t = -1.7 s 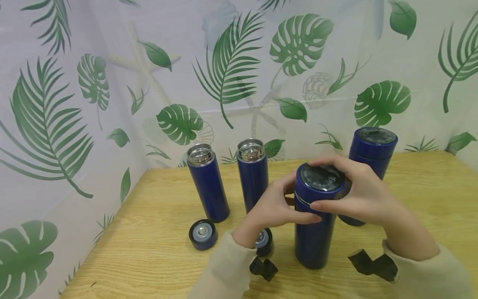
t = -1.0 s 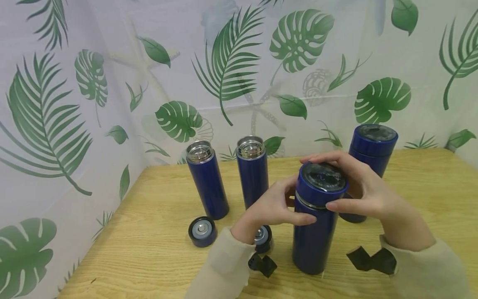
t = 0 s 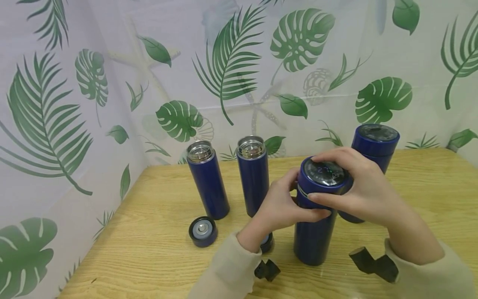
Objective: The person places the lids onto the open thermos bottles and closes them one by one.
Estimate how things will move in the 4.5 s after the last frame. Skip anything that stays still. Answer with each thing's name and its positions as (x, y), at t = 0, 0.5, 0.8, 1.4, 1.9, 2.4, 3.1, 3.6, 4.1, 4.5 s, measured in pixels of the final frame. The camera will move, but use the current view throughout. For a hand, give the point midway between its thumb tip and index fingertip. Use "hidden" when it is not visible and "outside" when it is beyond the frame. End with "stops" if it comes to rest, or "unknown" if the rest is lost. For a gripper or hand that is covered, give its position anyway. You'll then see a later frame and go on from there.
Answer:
right hand: (313, 177) (308, 173) (311, 172) (315, 176) (317, 174) (320, 171) (316, 175) (319, 173) (314, 173) (320, 170)

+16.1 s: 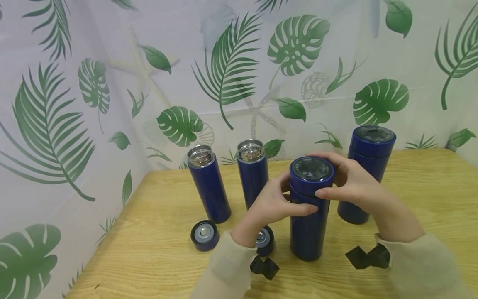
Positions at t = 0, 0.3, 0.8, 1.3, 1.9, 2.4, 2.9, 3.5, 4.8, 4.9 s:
blue thermos bottle: (308, 223) (308, 219) (308, 222) (308, 225) (305, 218) (307, 220) (307, 225) (299, 207) (307, 221) (307, 221)
blue thermos lid: (311, 176) (311, 172) (312, 174) (312, 178) (308, 171) (309, 173) (309, 178) (296, 166) (310, 174) (310, 174)
left hand: (314, 185) (315, 182) (315, 182) (314, 189) (312, 181) (313, 182) (311, 190) (301, 172) (313, 184) (313, 184)

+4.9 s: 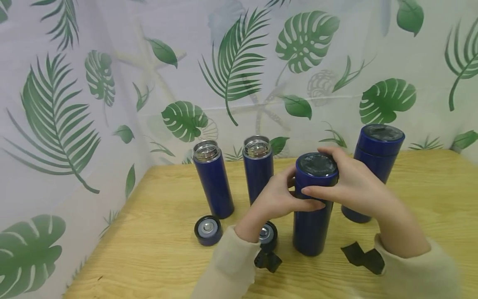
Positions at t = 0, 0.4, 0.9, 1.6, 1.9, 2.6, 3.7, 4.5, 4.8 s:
blue thermos bottle: (312, 219) (312, 213) (310, 197) (313, 186) stops
blue thermos lid: (317, 172) (315, 166) (314, 153) (316, 144) stops
left hand: (320, 182) (320, 177) (310, 171) (308, 173) (310, 174) (309, 173) (278, 173) (262, 174) (261, 173)
right hand: (313, 166) (312, 164) (315, 150) (319, 144) (320, 143) (323, 142) (313, 150) (282, 175) (274, 186)

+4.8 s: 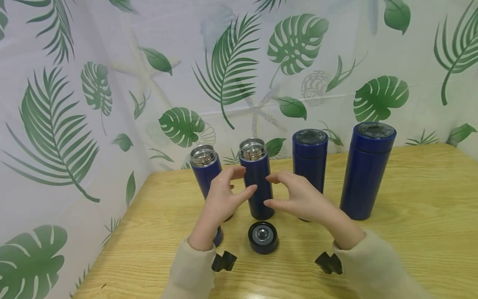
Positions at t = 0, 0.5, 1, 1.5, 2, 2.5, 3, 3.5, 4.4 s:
blue thermos lid: (263, 237) (263, 237) (263, 237) (263, 237) (262, 237) (262, 236) (263, 224) (270, 214) (289, 191)
right hand: (271, 187) (266, 204) (264, 216) (266, 222) (266, 226) (267, 227) (270, 217) (276, 208) (290, 185)

